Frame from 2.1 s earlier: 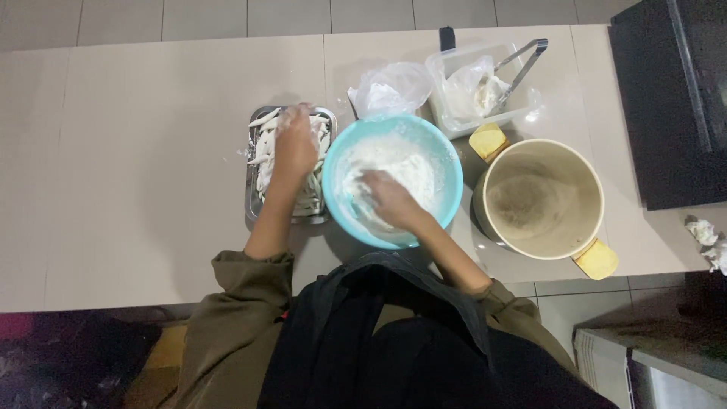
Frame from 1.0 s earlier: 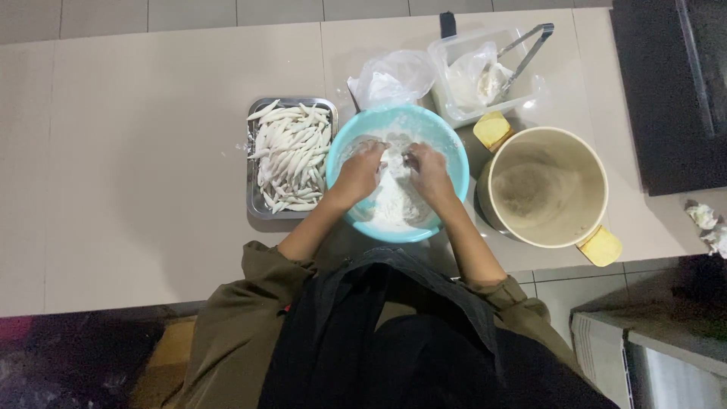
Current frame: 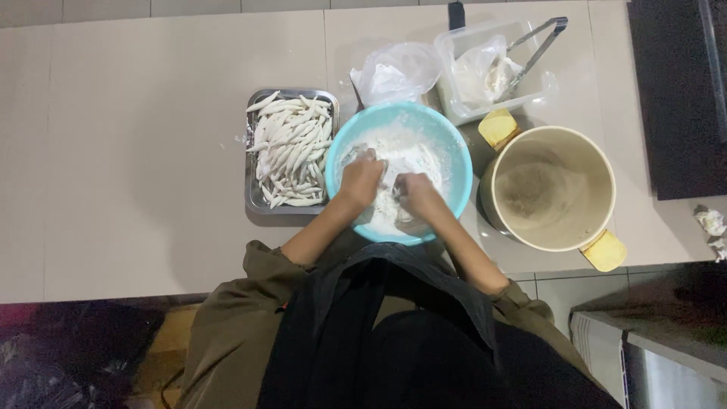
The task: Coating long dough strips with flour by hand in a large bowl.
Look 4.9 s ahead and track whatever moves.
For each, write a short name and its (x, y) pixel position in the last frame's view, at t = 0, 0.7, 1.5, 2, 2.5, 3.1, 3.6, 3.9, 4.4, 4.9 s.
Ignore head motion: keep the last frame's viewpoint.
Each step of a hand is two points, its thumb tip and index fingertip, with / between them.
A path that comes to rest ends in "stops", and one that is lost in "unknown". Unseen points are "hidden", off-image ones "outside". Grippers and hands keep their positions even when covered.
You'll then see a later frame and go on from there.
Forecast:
left hand: (381, 171)/(381, 166) (388, 149)/(406, 154) (386, 158)/(398, 147) (376, 147)/(389, 141) (371, 150)/(383, 148) (372, 151)/(384, 149) (371, 150)/(385, 149) (371, 150)/(384, 150) (371, 151)/(382, 149) (371, 154)/(384, 155)
right hand: (398, 194)/(398, 189) (404, 166)/(399, 160) (404, 168)/(400, 157) (407, 157)/(402, 148) (408, 160)/(404, 149) (425, 141)/(419, 168) (406, 157)/(396, 149) (406, 157)/(404, 162) (411, 152)/(393, 152) (407, 157)/(406, 175)

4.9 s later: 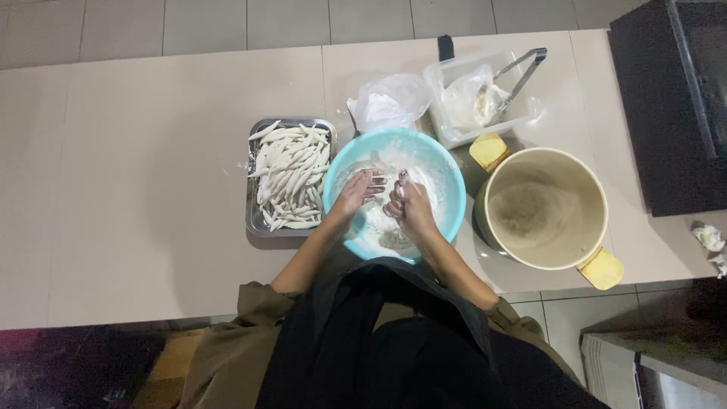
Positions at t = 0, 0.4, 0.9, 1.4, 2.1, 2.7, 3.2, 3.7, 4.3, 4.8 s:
right hand: (402, 176)/(401, 193) (395, 180)/(388, 182) (403, 177)/(400, 197) (397, 181)/(386, 182) (393, 188)/(381, 190) (400, 186)/(401, 206) (401, 189)/(395, 190) (406, 180)/(398, 196) (408, 177)/(410, 201) (404, 183)/(396, 190)

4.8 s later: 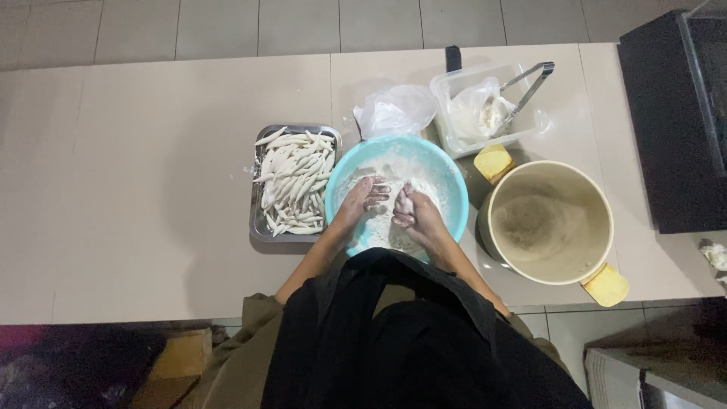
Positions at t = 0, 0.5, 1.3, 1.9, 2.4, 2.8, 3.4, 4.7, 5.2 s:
white dough lump: (406, 206) (397, 207) (393, 203) (404, 204) (401, 204) (395, 196) (398, 204) (413, 182) hidden
left hand: (368, 181)/(383, 182) (368, 181)/(384, 182) (370, 181)/(387, 182) (374, 185)/(389, 185) (376, 186)/(390, 187) (378, 185)/(394, 187) (388, 195)/(398, 191) (395, 171)/(400, 165) (387, 163)/(413, 159)
right hand: (409, 190)/(401, 198) (400, 195)/(391, 197) (390, 200)/(378, 195) (405, 189)/(403, 205) (402, 196)/(396, 193) (402, 194)/(397, 204) (396, 207)/(395, 193) (418, 190)/(412, 175) (413, 170)/(420, 144)

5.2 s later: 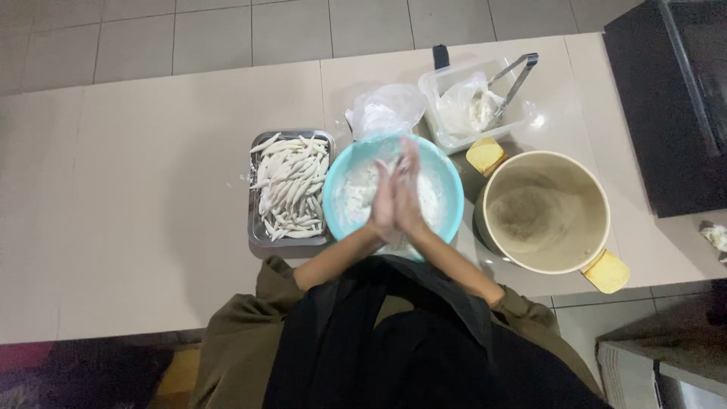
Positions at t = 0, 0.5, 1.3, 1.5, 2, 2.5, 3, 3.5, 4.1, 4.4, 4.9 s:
left hand: (376, 167)/(401, 162) (352, 158)/(379, 146) (352, 161)/(376, 147) (349, 154)/(390, 137) (352, 155)/(391, 133) (364, 151)/(403, 159) (292, 153)/(293, 130) (307, 157)/(305, 141) (381, 189)/(386, 183) stops
right hand: (400, 173)/(406, 146) (388, 163)/(397, 131) (376, 160)/(395, 126) (368, 174)/(377, 138) (353, 178)/(361, 142) (420, 134)/(431, 105) (369, 194)/(363, 185) (371, 210)/(364, 198) (383, 192)/(379, 184) (381, 193)/(381, 186) (384, 194)/(386, 192)

